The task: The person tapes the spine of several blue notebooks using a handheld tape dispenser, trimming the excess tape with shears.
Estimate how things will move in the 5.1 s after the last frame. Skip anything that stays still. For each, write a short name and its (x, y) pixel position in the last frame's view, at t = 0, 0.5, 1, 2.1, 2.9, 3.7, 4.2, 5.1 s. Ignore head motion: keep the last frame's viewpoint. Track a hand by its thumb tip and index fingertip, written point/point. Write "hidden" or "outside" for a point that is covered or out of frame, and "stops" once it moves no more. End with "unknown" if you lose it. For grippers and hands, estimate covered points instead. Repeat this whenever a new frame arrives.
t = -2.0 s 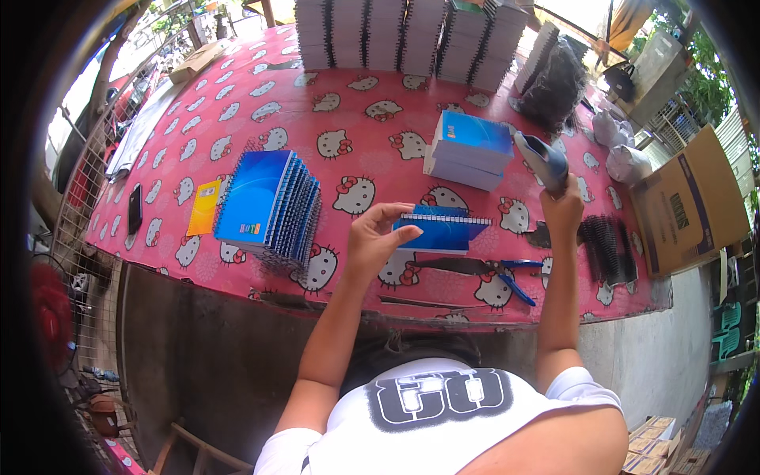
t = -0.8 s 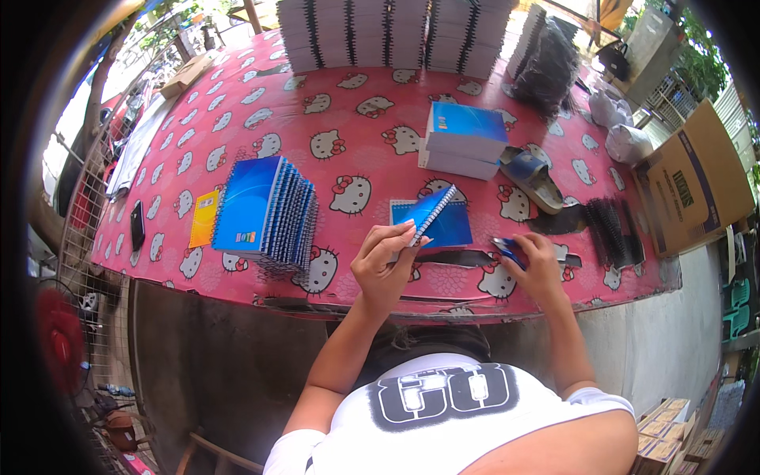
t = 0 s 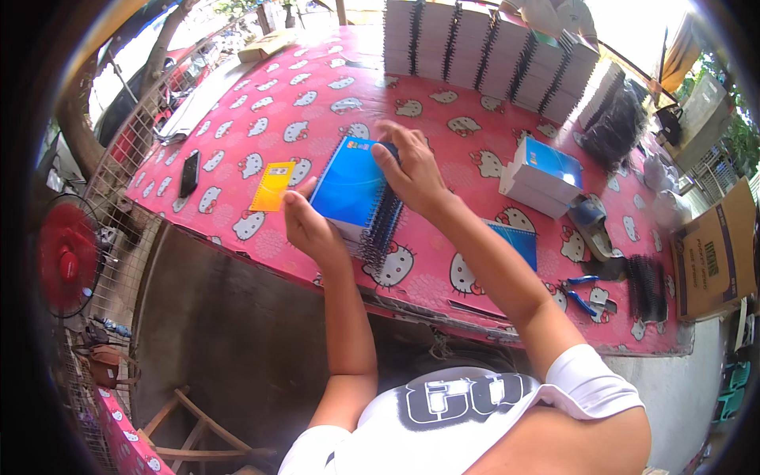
black spiral binding coil: hidden hidden hidden hidden (593, 257) (551, 249) (544, 248) (552, 262)
left hand: (282, 197)/(307, 183) (448, 232)/(461, 221) (439, 234)/(447, 230) (494, 249)/(503, 220) (521, 245)/(516, 237) (518, 248)/(517, 234) (516, 248)/(516, 235) (526, 255)/(522, 239)
right hand: (377, 159)/(385, 132) (478, 261)/(468, 250) (475, 260)/(464, 250) (507, 258)/(519, 247) (598, 256)/(598, 241) (536, 248)/(542, 239) (534, 243)/(540, 240) (594, 232)/(603, 226)

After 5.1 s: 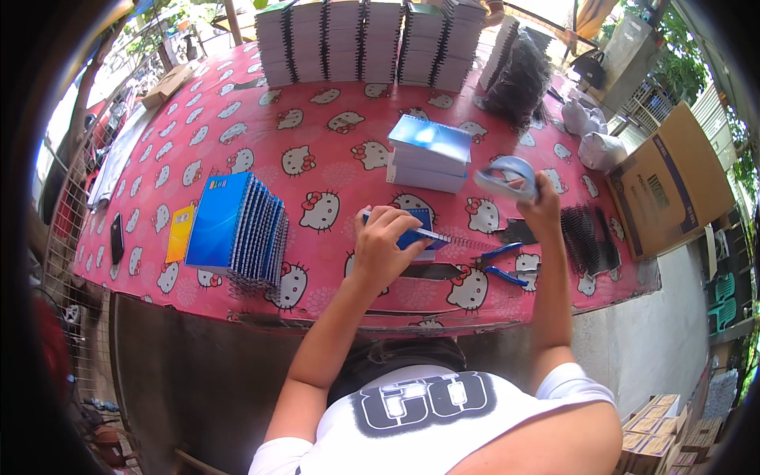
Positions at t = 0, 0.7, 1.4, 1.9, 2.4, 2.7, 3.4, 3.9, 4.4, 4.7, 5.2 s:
blue and grey slide sandal: (508, 180) (485, 205) (510, 188) stops
black spiral binding coil: (458, 241) (448, 237) (416, 219) (403, 227) (411, 228) (420, 226) (413, 224) (430, 234) (414, 231) stops
left hand: (427, 239)/(418, 225) (410, 226)/(400, 207) (403, 228)/(397, 206) (398, 234)/(387, 224) (398, 234)/(389, 225) (399, 232)/(386, 221) (397, 230)/(385, 221) (403, 240)/(387, 226) stops
right hand: (509, 196)/(520, 187) (472, 217)/(470, 202) (511, 206)/(527, 188) (396, 281)/(420, 207) (411, 261)/(421, 214) (420, 233)/(420, 219) (412, 231)/(417, 222) (438, 225)/(448, 223) (414, 250)/(418, 232) (417, 237)/(420, 217) (424, 233)/(425, 220)

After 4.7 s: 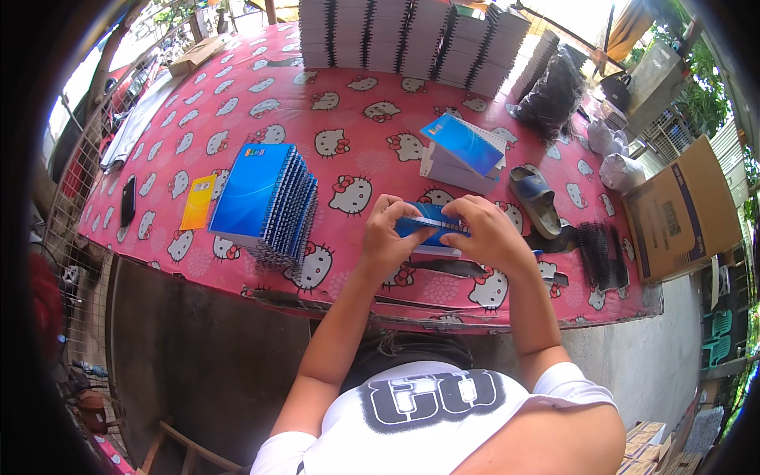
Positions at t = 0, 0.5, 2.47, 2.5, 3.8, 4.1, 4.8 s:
blue-handled cutting pliers: (536, 255) (536, 255) (536, 255) (536, 255) (436, 259) (427, 272) (524, 262)
blue spiral notebook: (427, 228) (428, 233) (430, 226) (431, 226) (411, 221) (416, 218) (249, 192)
black spiral binding coil: (446, 226) (443, 227) (431, 215) (433, 215) (413, 218) (420, 216) hidden
left hand: (431, 231)/(417, 218) (429, 231)/(415, 219) (399, 228)/(392, 205) (401, 228)/(394, 206) (402, 240)/(396, 232) (398, 236)/(387, 235) (205, 207)/(200, 199)
right hand: (446, 233)/(450, 214) (454, 230)/(455, 218) (468, 246)/(479, 201) (479, 256)/(489, 213) (426, 276)/(435, 243) (445, 266)/(425, 264) (423, 252)/(418, 230)

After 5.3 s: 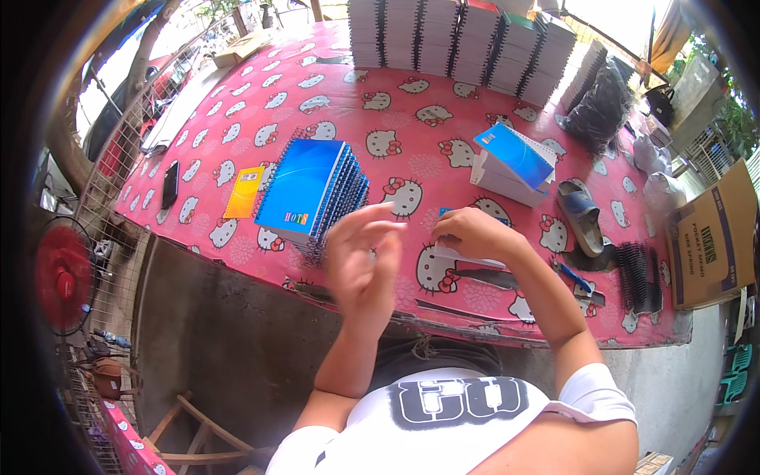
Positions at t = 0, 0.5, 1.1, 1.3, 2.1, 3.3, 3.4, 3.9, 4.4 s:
blue spiral notebook: (468, 234) (481, 226) (469, 234) (479, 235) (509, 227) stops
black spiral binding coil: hidden hidden hidden hidden hidden (633, 257) (625, 248) (531, 235) (524, 243)
left hand: (381, 244)/(360, 213) (404, 235)/(397, 221) (439, 234)/(436, 210) (438, 238)/(449, 216) (485, 235)/(484, 229) (482, 239)/(482, 230) (483, 240)/(480, 230) (493, 245)/(483, 235) (493, 245)/(482, 236)
right hand: (442, 243)/(438, 242) (443, 254)/(433, 245) (487, 251)/(486, 228) (489, 247)/(499, 230) (516, 177)/(523, 167) (632, 254)/(637, 249) (619, 245)/(624, 234) (516, 237)/(517, 225) (508, 246)/(508, 234)

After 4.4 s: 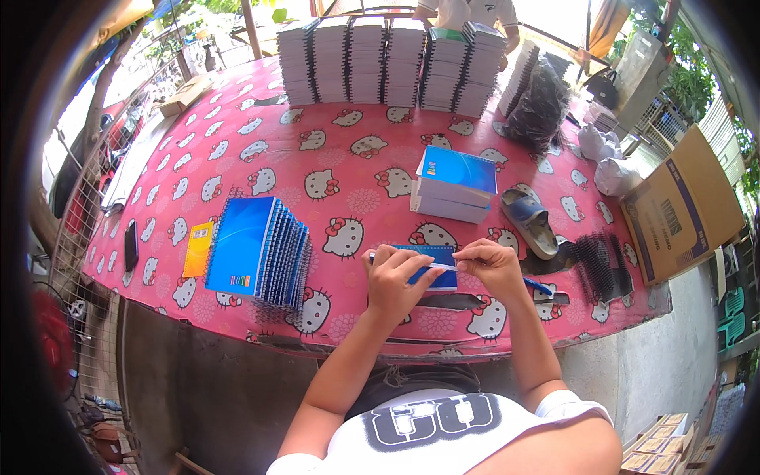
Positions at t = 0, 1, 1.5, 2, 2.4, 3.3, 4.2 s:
blue and grey slide sandal: (530, 222) (530, 222) (530, 222) (530, 222) (530, 222) (502, 238) (446, 222)
black spiral binding coil: (474, 261) (468, 267) (474, 266) (468, 265) (460, 265) (476, 274) (456, 267)
left hand: (441, 270)/(429, 263) (434, 269)/(431, 256) (438, 267)/(429, 254) (433, 267)/(427, 256) (429, 268)/(428, 256) (438, 273)/(427, 255) (394, 253)/(389, 234)
right hand: (458, 267)/(456, 256) (449, 270)/(458, 259) (459, 273)/(461, 257) (453, 270)/(457, 256) (446, 267)/(453, 261) (503, 252)/(510, 231) (455, 241)/(454, 221)

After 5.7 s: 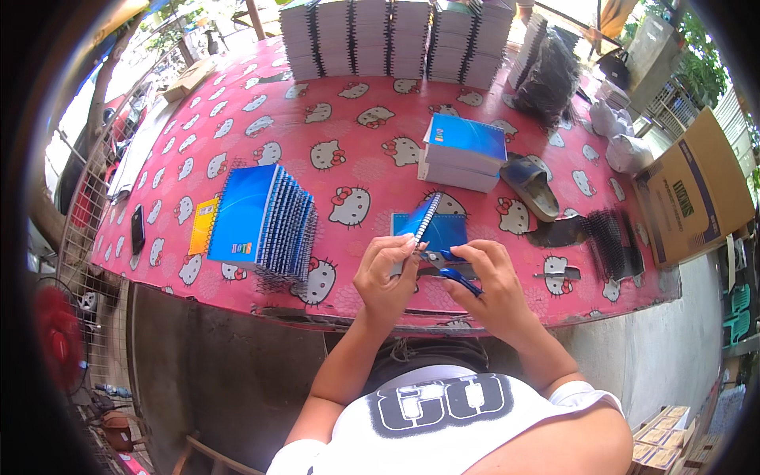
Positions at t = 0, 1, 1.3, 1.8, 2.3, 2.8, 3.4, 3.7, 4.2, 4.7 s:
blue-handled cutting pliers: (449, 267) (521, 258) stops
blue spiral notebook: (419, 221) (274, 235) (249, 211) stops
blue spiral notebook: (444, 232) (444, 232) (444, 232) (427, 239) (412, 236) (415, 241) (421, 245) (416, 247) stops
black spiral binding coil: hidden hidden hidden hidden hidden hidden hidden (597, 222) (473, 247) (460, 249)
left hand: (415, 248)/(412, 246) (207, 289)/(181, 268) (191, 239)/(211, 215) (217, 371)/(189, 337) (403, 234)/(396, 200) (401, 247)/(394, 215) (417, 247)/(419, 236) (423, 249)/(420, 241) (433, 252)/(422, 244) (429, 256)/(424, 243)
right hand: (451, 283)/(458, 249) (297, 224)/(271, 178) (266, 185)/(276, 154) (434, 244)/(426, 211) (430, 249)/(429, 217) (420, 249)/(431, 235) (584, 237)/(590, 236) (588, 223)/(592, 213) (455, 253)/(451, 239) (441, 255)/(448, 237)

